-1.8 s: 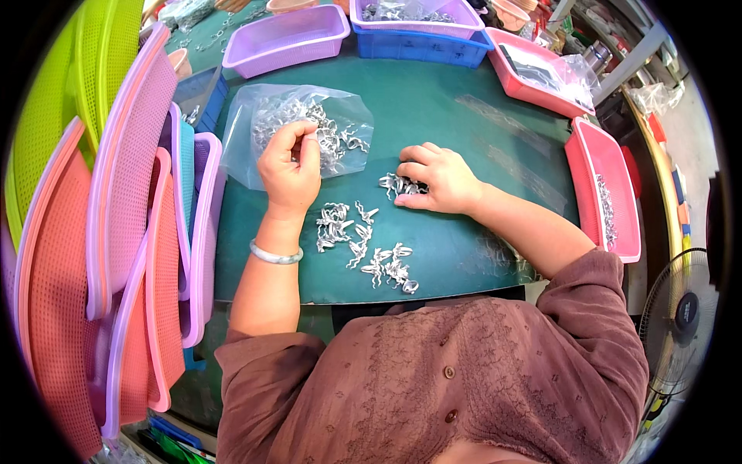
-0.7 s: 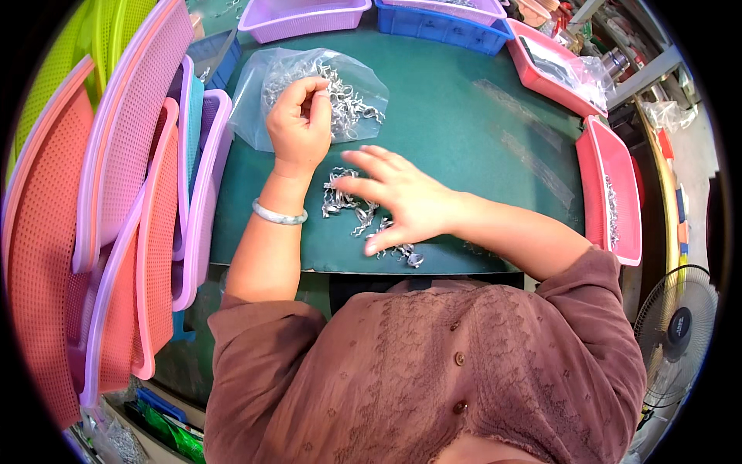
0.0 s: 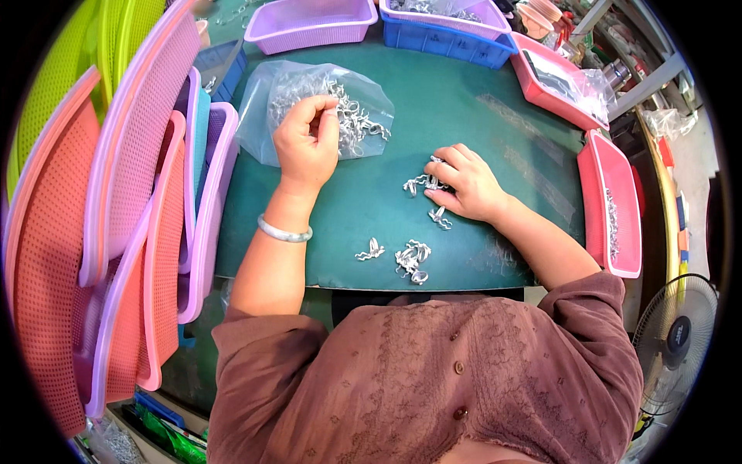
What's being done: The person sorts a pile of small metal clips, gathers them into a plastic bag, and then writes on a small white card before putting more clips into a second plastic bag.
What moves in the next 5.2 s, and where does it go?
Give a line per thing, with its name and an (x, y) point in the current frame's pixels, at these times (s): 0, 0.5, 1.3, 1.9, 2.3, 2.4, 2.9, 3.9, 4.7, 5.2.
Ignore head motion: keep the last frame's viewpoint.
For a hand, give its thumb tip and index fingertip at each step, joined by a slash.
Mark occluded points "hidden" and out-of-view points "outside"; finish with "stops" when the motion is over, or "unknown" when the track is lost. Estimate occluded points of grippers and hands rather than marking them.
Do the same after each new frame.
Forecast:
clear plastic bag of metal clips: (315, 111) (316, 108) (318, 112) (314, 109) (316, 111) (321, 108) (293, 43) (400, 149) (431, 43) (431, 43)
bunch of metal clips: (429, 186) (346, 104) hidden hidden hidden hidden hidden hidden hidden hidden
bunch of metal clips: (408, 260) (408, 260) (377, 234) (338, 93) hidden hidden hidden hidden hidden hidden
left hand: (329, 110)/(333, 101) (324, 109)/(327, 101) (325, 111)/(329, 103) (320, 109)/(324, 103) (314, 109)/(325, 100) (304, 93)/(317, 85) outside (552, 96)/(579, 83) (540, 101)/(550, 89) (565, 112)/(560, 104)
right hand: (431, 193)/(428, 171) (323, 92)/(334, 83) (377, 241)/(373, 226) (351, 97)/(343, 73) (375, 107)/(377, 109) (379, 91)/(381, 97) outside (510, 41)/(487, 12) (598, 119)/(591, 113) (592, 118)/(587, 105)

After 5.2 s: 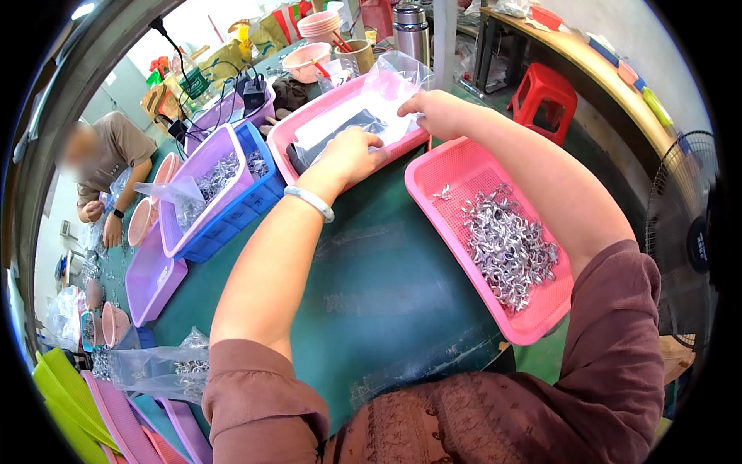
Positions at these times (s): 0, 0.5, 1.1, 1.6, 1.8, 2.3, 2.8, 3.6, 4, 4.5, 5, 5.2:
clear plastic bag: hidden hidden (378, 111) (337, 106) (324, 104) (329, 105) (347, 130) (392, 267) (358, 273) stops
left hand: (381, 155)/(374, 145) (370, 151)/(356, 149) (370, 121)/(364, 124) (305, 100)/(308, 106) (290, 99)/(293, 105) (295, 89)/(289, 91) (303, 131)/(302, 122) (409, 338)/(406, 314) (366, 276)/(357, 274) (347, 205)/(352, 198) (353, 209)/(358, 207) (352, 207)/(357, 205)
right hand: (418, 120)/(403, 110) (398, 75)/(394, 77) (388, 72)/(384, 67) (411, 113)/(406, 114) (421, 112)/(418, 112) (433, 105)/(431, 105) (428, 108)/(422, 107) (377, 159)/(382, 150) (399, 145)/(407, 142) (399, 142)/(400, 141) (412, 153)/(400, 147) (401, 147)/(396, 145)

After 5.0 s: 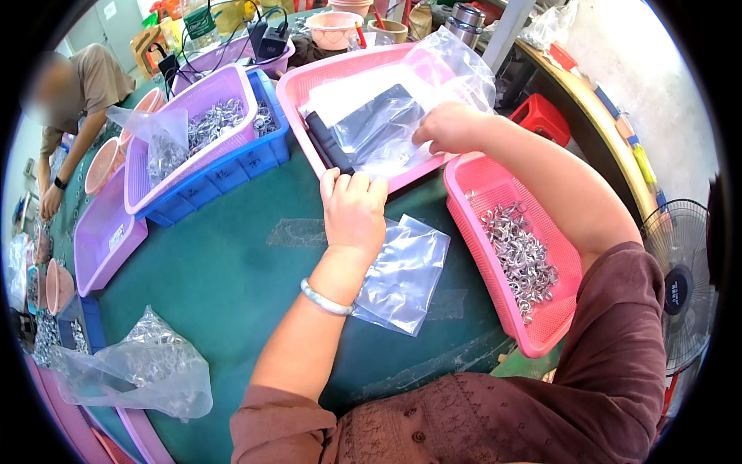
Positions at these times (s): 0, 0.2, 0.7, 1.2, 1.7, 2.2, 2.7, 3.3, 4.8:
clear pack of plastic bags: (438, 88) (438, 89) (429, 85) (424, 82) (421, 82) (419, 79) (433, 95) stops
small white card: hidden hidden hidden hidden (398, 141) (388, 164) (360, 224) (297, 403) (312, 414)
ballpoint pen: hidden hidden hidden hidden hidden hidden (473, 110) (651, 235) (348, 438)
left hand: (372, 194)/(380, 194) (372, 191)/(380, 191) (377, 188)/(376, 181) (394, 184)/(377, 178) (394, 179)/(374, 164) (375, 165)/(371, 172) (343, 227)/(347, 221) (280, 412)/(271, 392) (302, 423)/(300, 414)
right hand: (437, 150)/(425, 141) (426, 141)/(420, 138) (422, 140)/(421, 140) (419, 140)/(417, 139) (424, 118)/(418, 117) (432, 110)/(432, 108) (477, 113)/(477, 112) (617, 243)/(611, 210) (319, 425)/(327, 421)

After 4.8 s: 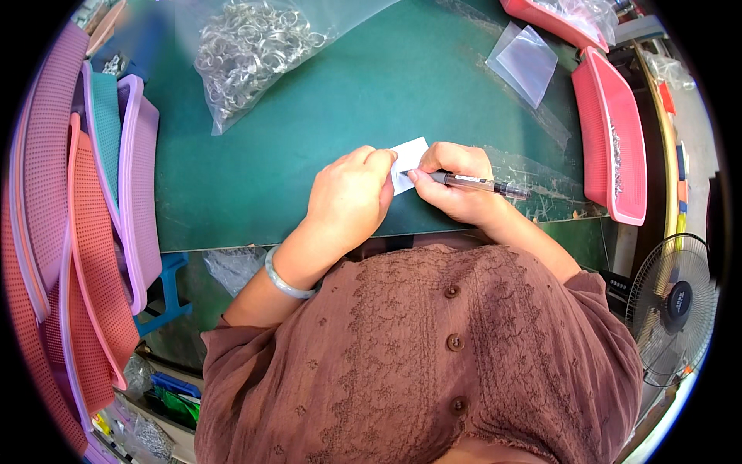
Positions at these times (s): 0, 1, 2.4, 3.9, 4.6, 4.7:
small white card: (407, 162) (406, 163) hidden (504, 61) (502, 51) (505, 51)
ballpoint pen: (470, 182) (472, 184) (533, 198) (644, 141) (610, 91) (609, 87)
right hand: (412, 177)/(424, 175) (413, 175)/(432, 177) (504, 178)/(506, 169) (634, 143)/(598, 117) (583, 74)/(580, 87) (584, 67)/(582, 80)

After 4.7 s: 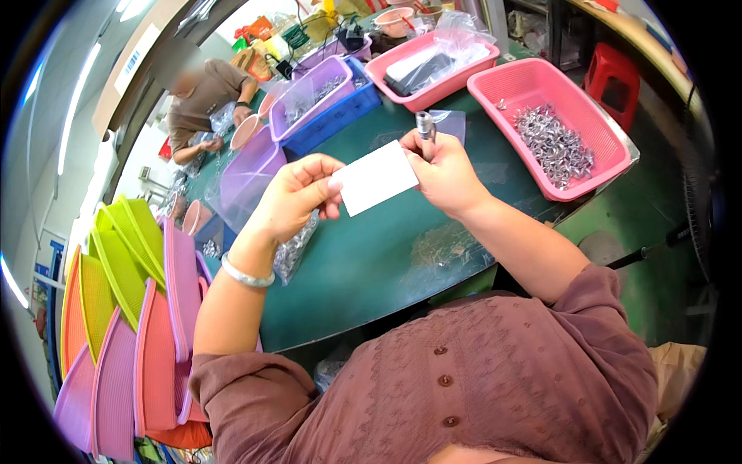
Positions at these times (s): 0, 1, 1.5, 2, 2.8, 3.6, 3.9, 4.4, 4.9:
clear plastic bag: (449, 128) (449, 128) (449, 128) (449, 128) (449, 128) (449, 128) (449, 128) (441, 143) (463, 158)
small white card: (371, 181) (342, 235) (342, 235) (376, 251) (248, 169) (273, 203) (284, 217) stops
small white card: (380, 176) (425, 61) hidden hidden hidden hidden hidden hidden hidden
ballpoint pen: (427, 136) (449, 32) (454, 23) (390, 103) (532, 114) (510, 91) (489, 76) (478, 48) (494, 83)
left hand: (340, 178)/(344, 179) (345, 162)/(367, 167) (357, 216)/(354, 207) (367, 262)/(359, 252) (216, 186)/(233, 173) (351, 220)/(352, 202) (427, 172)/(406, 164) (438, 169)/(422, 165) (438, 161)/(425, 161)
right hand: (395, 152)/(400, 162) (433, 48)/(441, 55) (455, 41)/(464, 34) (393, 108)/(393, 101) (538, 123)/(534, 109) (529, 96)/(523, 87) (508, 71)/(499, 67) (494, 53)/(482, 43) (508, 87)/(498, 78)

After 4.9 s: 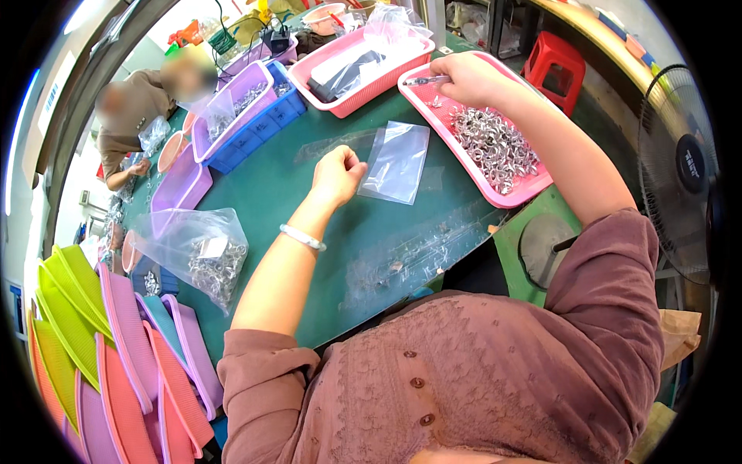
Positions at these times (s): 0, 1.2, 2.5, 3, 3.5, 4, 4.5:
clear plastic bag: (395, 162) (362, 195) (337, 227) (332, 225) (333, 226) (332, 227) (326, 241)
ballpoint pen: (429, 80) hidden (413, 210) stops
bunch of metal clips: hidden hidden hidden hidden (482, 115) (491, 89) (345, 192)
left hand: (368, 168)/(354, 168) (367, 236)/(368, 221) (347, 217)/(343, 214) (346, 211)/(356, 198) (351, 216)/(353, 200) (352, 216)/(350, 192) (345, 215)/(329, 183)
right hand: (445, 84)/(435, 74) (370, 196)/(364, 201) (478, 160)/(461, 107) (482, 160)/(457, 127) (491, 129)/(475, 105) (488, 100)/(481, 80) (344, 200)/(338, 177)

